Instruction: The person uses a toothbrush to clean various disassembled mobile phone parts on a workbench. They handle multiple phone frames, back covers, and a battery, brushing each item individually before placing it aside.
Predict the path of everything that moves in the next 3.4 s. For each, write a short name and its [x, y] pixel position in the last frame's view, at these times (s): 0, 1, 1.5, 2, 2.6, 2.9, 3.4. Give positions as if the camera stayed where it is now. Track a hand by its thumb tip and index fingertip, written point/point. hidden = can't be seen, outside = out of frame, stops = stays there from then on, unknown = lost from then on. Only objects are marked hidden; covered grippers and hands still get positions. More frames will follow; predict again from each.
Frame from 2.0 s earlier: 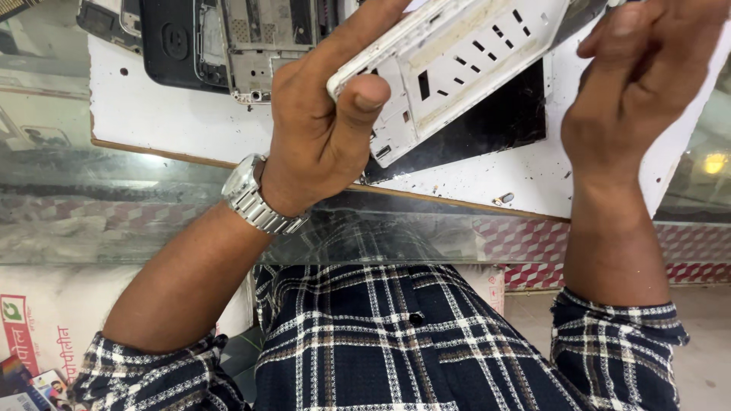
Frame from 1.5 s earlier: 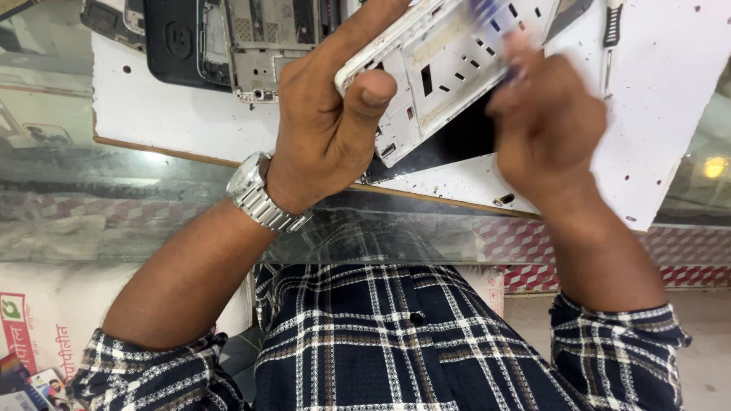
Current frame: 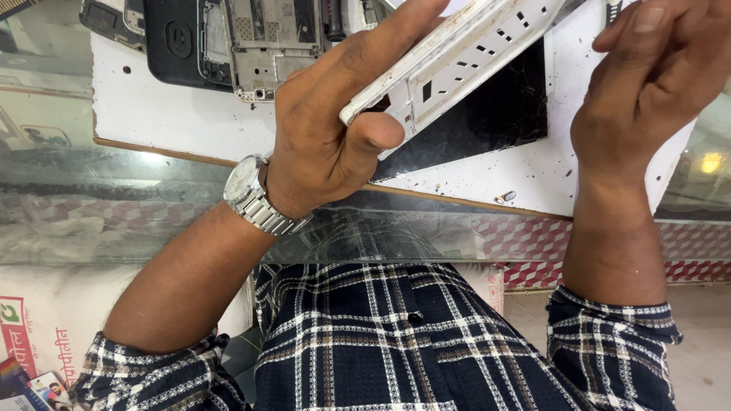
blue and pink toothbrush: hidden [635, 8] [635, 8] [626, 12] [531, 54] [593, 22] [393, 136]
white tablet frame: [463, 63] [454, 60] [451, 57] [451, 56] [449, 67] [454, 62] [434, 29]
left hand: [387, 145]/[410, 31] [381, 135]/[398, 21] [386, 146]/[408, 28] [401, 157]/[426, 40] [358, 81]/[378, 0] [367, 84]/[389, 2] [289, 52]/[337, 31]
right hand: [659, 12]/outside [619, 55]/outside [618, 52]/outside [608, 41]/outside [543, 45]/[558, 14] [577, 39]/outside [427, 141]/[400, 131]

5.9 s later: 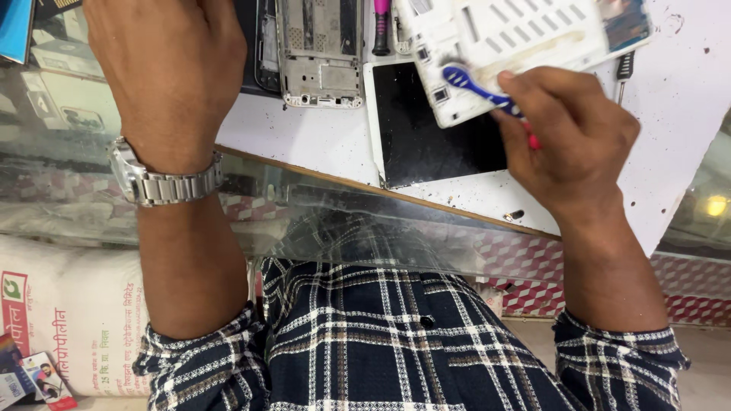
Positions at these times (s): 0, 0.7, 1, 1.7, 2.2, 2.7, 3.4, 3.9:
blue and pink toothbrush: [500, 102] [522, 89] [532, 86] [502, 90] [564, 54] [511, 85] [461, 112] [432, 124]
white tablet frame: [525, 29] [548, 15] stops
grey phone midframe with white rim: [321, 46] [295, 22] [279, 7] [507, 69] [495, 62] [490, 55] [507, 43] [517, 43]
right hand: [505, 104]/[505, 78] [514, 97]/[523, 71] [523, 97]/[549, 63] [529, 105]/[521, 97] [558, 80]/[549, 57] [547, 98]/[535, 79] [489, 117]/[483, 106] [457, 133]/[448, 126]

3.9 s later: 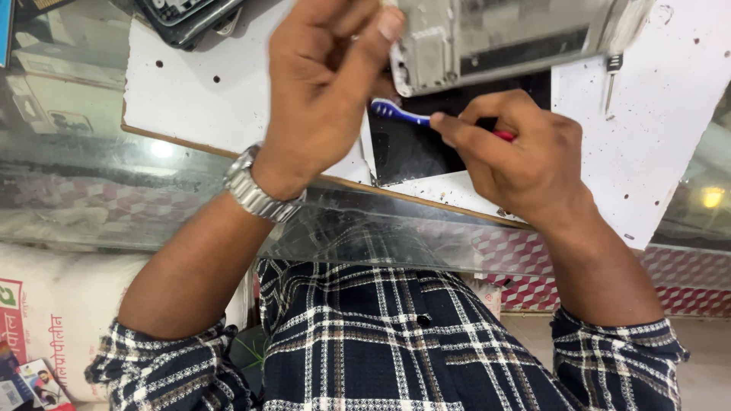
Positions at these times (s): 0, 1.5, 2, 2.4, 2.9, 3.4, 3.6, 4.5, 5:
blue and pink toothbrush: [425, 120] [499, 162] [652, 33] [523, 102] [508, 80] [520, 49] [518, 34] [527, 39] [462, 84]
grey phone midframe with white rim: [508, 34] [491, 195] [512, 23] stops
dark phone frame with grey plates: [183, 7] [218, 21] [302, 24] [392, 27] [487, 58] [481, 44] [457, 34] [469, 4] [474, 15]
left hand: [385, 23]/outside [233, 32]/[193, 6] outside/[171, 21] [348, 30]/[355, 25] [433, 76]/[445, 28] [420, 77]/[433, 20] [424, 88]/[442, 10] [404, 110]/outside [410, 103]/outside
right hand: [451, 128]/[441, 122] [499, 195]/[488, 147] [632, 38]/outside [567, 100]/[561, 83] [540, 95]/[528, 73] [554, 90]/[536, 66] [568, 80]/[555, 39] [531, 78]/[516, 57] [521, 95]/[504, 87]

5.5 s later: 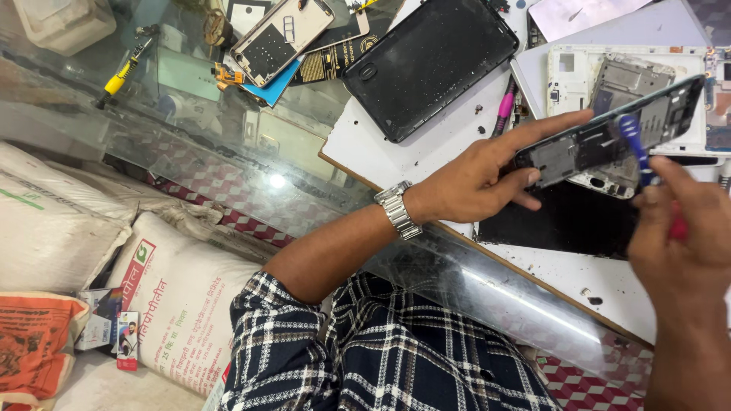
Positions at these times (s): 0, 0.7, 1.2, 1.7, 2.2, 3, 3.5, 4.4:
blue and pink toothbrush: [645, 171] [524, 202] [534, 205] [534, 200] [544, 202] [619, 171] [642, 175] [686, 168]
dark phone frame with grey plates: [605, 135] [600, 122] [593, 127] [588, 127] [579, 125] [579, 126] [593, 136] [606, 185]
left hand: [527, 182]/[572, 118] [522, 144]/[551, 115] [517, 142]/[546, 116] [516, 137]/[548, 109] [514, 135]/[544, 107] [505, 132]/[537, 96] [513, 140]/[543, 107] [522, 185]/[553, 154]
right hand: [629, 200]/[630, 182] [557, 223]/[538, 206] [575, 224]/[544, 207] [582, 218]/[551, 203] [587, 218]/[557, 205] [662, 198]/[638, 183] [654, 204]/[634, 193] [697, 201]/[693, 172]

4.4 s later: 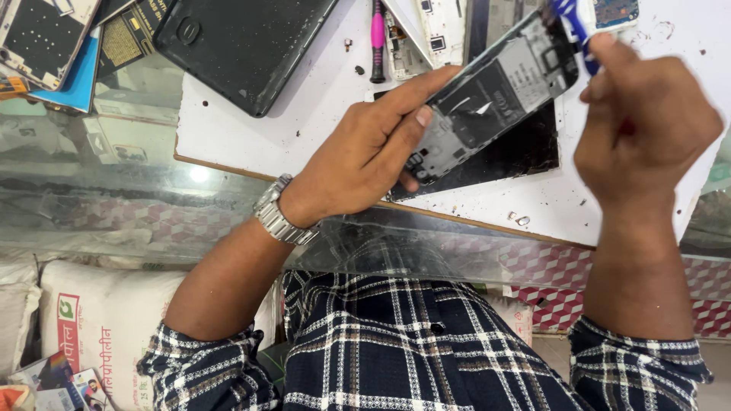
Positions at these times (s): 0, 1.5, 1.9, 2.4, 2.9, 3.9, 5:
blue and pink toothbrush: [585, 43] [601, 45] [587, 69] [479, 108] [449, 136] [495, 79] [605, 26]
dark phone frame with grey plates: [489, 100] [592, 37] stops
black tablet back cover: [246, 40] hidden [441, 59] [537, 74] [520, 62] outside [482, 46]
right hand: [604, 78]/[591, 47] [614, 78]/[615, 44] [617, 88]/[612, 55] [526, 116]/[506, 107] [489, 125]/[469, 121] [514, 125]/[492, 122] [628, 84]/[627, 42]

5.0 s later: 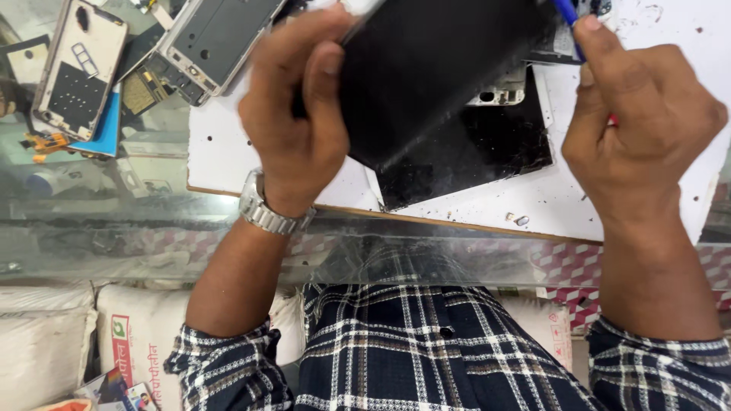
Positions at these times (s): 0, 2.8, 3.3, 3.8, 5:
blue and pink toothbrush: [573, 25] [622, 24] [568, 50] [523, 67] [583, 44]
black tablet back cover: [440, 63] [551, 19] [551, 19] [551, 19] hidden
silver phone body with dark panel: [223, 34] hidden [220, 55] [294, 49] [468, 72]
right hand: [610, 77]/[594, 39] [625, 66]/[658, 6] [580, 71]/[602, 28] [547, 75]/[542, 60] [559, 72]/[529, 54]

